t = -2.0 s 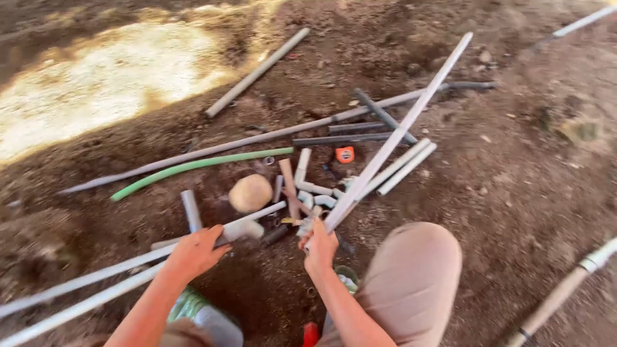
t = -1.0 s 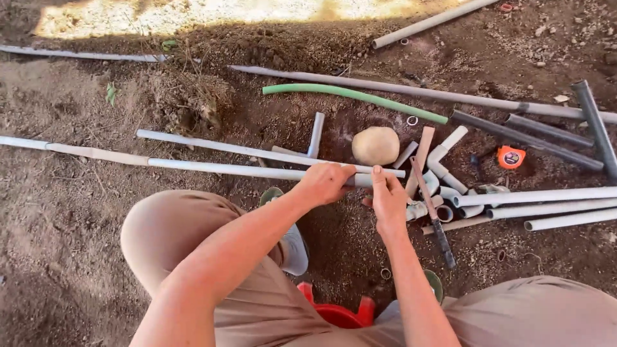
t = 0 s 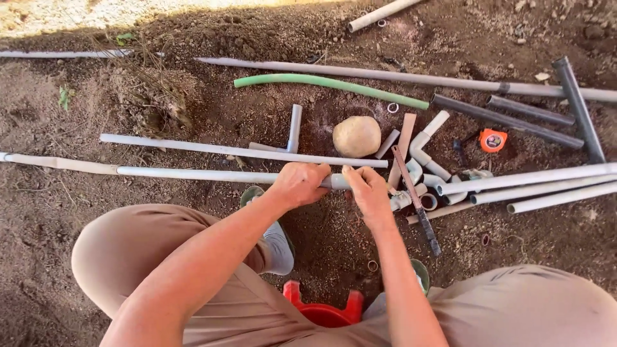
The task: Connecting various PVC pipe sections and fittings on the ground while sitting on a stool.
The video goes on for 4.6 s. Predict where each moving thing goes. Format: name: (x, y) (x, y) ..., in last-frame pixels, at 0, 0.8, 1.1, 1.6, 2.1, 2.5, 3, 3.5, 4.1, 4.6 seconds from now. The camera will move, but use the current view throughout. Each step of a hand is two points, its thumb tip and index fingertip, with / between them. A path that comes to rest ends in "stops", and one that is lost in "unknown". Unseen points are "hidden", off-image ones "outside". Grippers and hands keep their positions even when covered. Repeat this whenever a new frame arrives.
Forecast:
grey PVC pipe with elbow fitting: (239, 176) (232, 181) (232, 181) (240, 185) (243, 181) (242, 175) (249, 179) (260, 169) (252, 178) (250, 181)
long jointed pipe with tan end: (34, 160) outside outside outside outside outside outside outside (7, 155) (18, 156)
left hand: (324, 190)/(319, 180) (323, 198)/(314, 185) (324, 196)/(315, 187) (326, 200)/(322, 189) (327, 186)/(320, 180) (328, 175)/(322, 171) (332, 190)/(331, 177) (339, 178)/(325, 167) (333, 188)/(331, 182) (335, 199)/(329, 188)
right hand: (342, 168)/(350, 190) (335, 205)/(341, 196) (340, 202)/(344, 193) (350, 200)/(354, 195) (345, 200)/(351, 194) (340, 197)/(346, 190) (347, 202)/(355, 191) (371, 187)/(381, 169) (357, 205)/(363, 186) (366, 198)/(369, 188)

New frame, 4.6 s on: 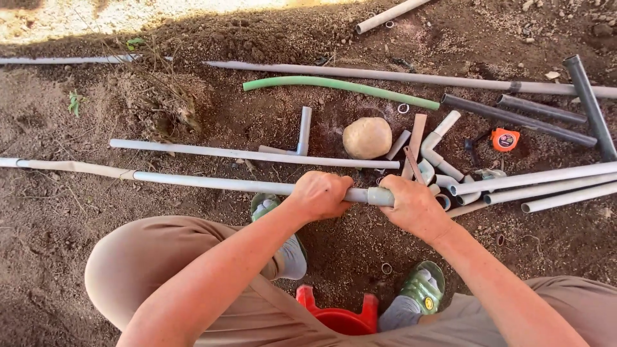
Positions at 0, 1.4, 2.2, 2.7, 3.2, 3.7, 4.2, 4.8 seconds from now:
grey PVC pipe with elbow fitting: (262, 187) (259, 184) (259, 185) (261, 180) (259, 197) (254, 199) (250, 200) (292, 157)
long jointed pipe with tan end: (34, 164) (125, 173) (82, 172) (70, 169) (99, 173) (121, 175) (119, 179) outside
left hand: (349, 204)/(342, 193) (340, 200)/(333, 185) (331, 193)/(331, 181) (335, 191)/(339, 178) (339, 217)/(335, 202) (331, 219)/(329, 207) (328, 218)/(325, 211) (287, 157)/(279, 138)
right hand: (379, 203)/(382, 193) (361, 198)/(370, 184) (355, 206)/(368, 192) (367, 188)/(371, 184) (359, 225)/(361, 209) (359, 218)/(356, 205) (360, 218)/(354, 208) (406, 157)/(421, 134)

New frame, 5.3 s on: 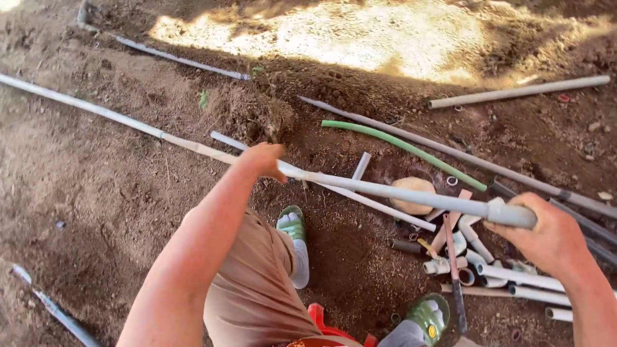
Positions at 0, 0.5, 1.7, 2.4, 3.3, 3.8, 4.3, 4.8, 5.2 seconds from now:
grey PVC pipe with elbow fitting: (381, 190) (387, 181) (470, 203) (480, 220) (597, 215) outside (613, 175) (537, 134) (508, 146)
long jointed pipe with tan end: (125, 120) (111, 112) (160, 116) (181, 134) (205, 143) (225, 152) (203, 146) stops
left hand: (286, 184)/(285, 154) (331, 190)/(330, 184) (309, 170)/(309, 164) (348, 209)/(344, 200) (333, 193)/(330, 188) (360, 200)/(353, 191) (409, 189)/(412, 175) (407, 167)/(419, 150) (411, 165)/(414, 150)
right hand: (489, 229)/(503, 223) (532, 225)/(551, 218) (528, 256)/(546, 241) (449, 252)/(476, 251) (571, 258)/(565, 271) outside outside (582, 206)/(577, 209) (487, 219)/(499, 202)

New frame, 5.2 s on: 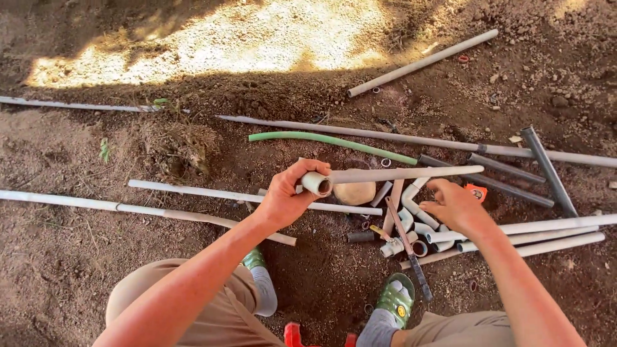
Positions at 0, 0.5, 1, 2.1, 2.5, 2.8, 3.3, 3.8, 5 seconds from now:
grey PVC pipe with elbow fitting: (395, 173) (394, 191) (562, 172) (561, 236) stops
long jointed pipe with tan end: (116, 206) (116, 206) (116, 206) (116, 206) (116, 206) (116, 206) (116, 206) (141, 212) (95, 197)
thin straight pale grey PVC pipe: (254, 199) (254, 199) (254, 199) (254, 199) (264, 197) (260, 206) (237, 214) (228, 152) (423, 222)
left hand: (330, 187)/(328, 173) (340, 234)/(349, 191) (326, 228)/(334, 199) (287, 224)/(291, 195) (279, 221)/(282, 190) (276, 222)/(280, 189) (273, 223)/(275, 198) (258, 242)/(257, 217) (281, 207)/(275, 197)
right hand: (420, 207)/(427, 186) (429, 202)/(414, 189) (545, 189)/(555, 161) (415, 220)/(411, 218) (343, 216)/(337, 211) (319, 228)/(317, 226) (290, 247)/(292, 242) (272, 227)/(276, 226) (348, 199)/(355, 195)

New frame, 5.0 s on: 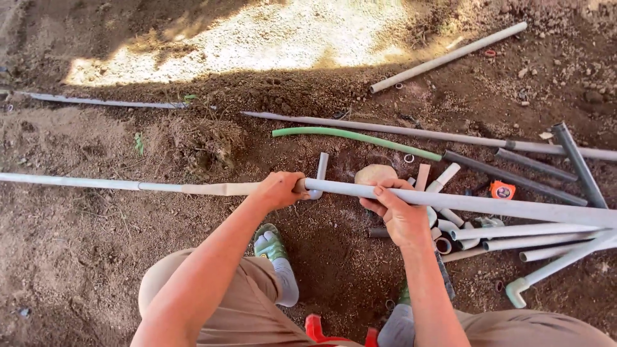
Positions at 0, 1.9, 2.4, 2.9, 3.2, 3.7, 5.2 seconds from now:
long wide grey PVC pipe: (550, 228) (550, 228) (550, 228) (550, 228) outside outside (535, 166)
long jointed pipe with tan end: (135, 185) outside (107, 207) (169, 199) hidden hidden (98, 192)
thin straight pale grey PVC pipe: (463, 202) (283, 231) (276, 209) (294, 203) (306, 200) (315, 205) (253, 194)
left hand: (308, 198)/(301, 189) (313, 213)/(311, 201) (317, 222)/(322, 210) (320, 226)/(319, 213) (325, 219)/(324, 211) (332, 213)/(331, 205) (350, 206)/(345, 203)
right hand: (377, 188)/(384, 185) (383, 203)/(378, 212) (324, 211)/(323, 213) (455, 220)/(461, 231) (460, 220)/(473, 231) (473, 153)/(473, 157) (441, 172)/(443, 184)

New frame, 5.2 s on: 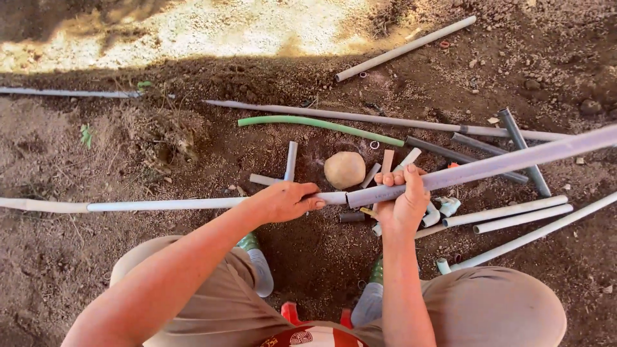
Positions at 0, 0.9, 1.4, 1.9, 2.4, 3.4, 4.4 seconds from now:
long wide grey PVC pipe: (501, 164) (491, 179) (481, 178) (473, 196) (474, 187) (553, 195) (470, 182)
long jointed pipe with tan end: (34, 205) (16, 214) (27, 214) (27, 215) (37, 217) hidden (156, 192)
thin straight pale grey PVC pipe: (220, 202) (213, 207) (208, 209) (205, 207) (209, 208) (229, 217) (252, 194)
left hand: (322, 204)/(317, 201) (322, 205)/(317, 202) (322, 212)/(317, 205) (321, 215)/(309, 207) (287, 214)/(283, 205) (296, 223)/(299, 202) (295, 211)/(298, 184)
right hand: (408, 166)/(410, 177) (410, 172)/(412, 180) (397, 174)/(396, 181) (368, 181)/(366, 187) (365, 180)/(365, 188) (336, 200)/(343, 206) (398, 217)/(398, 217)

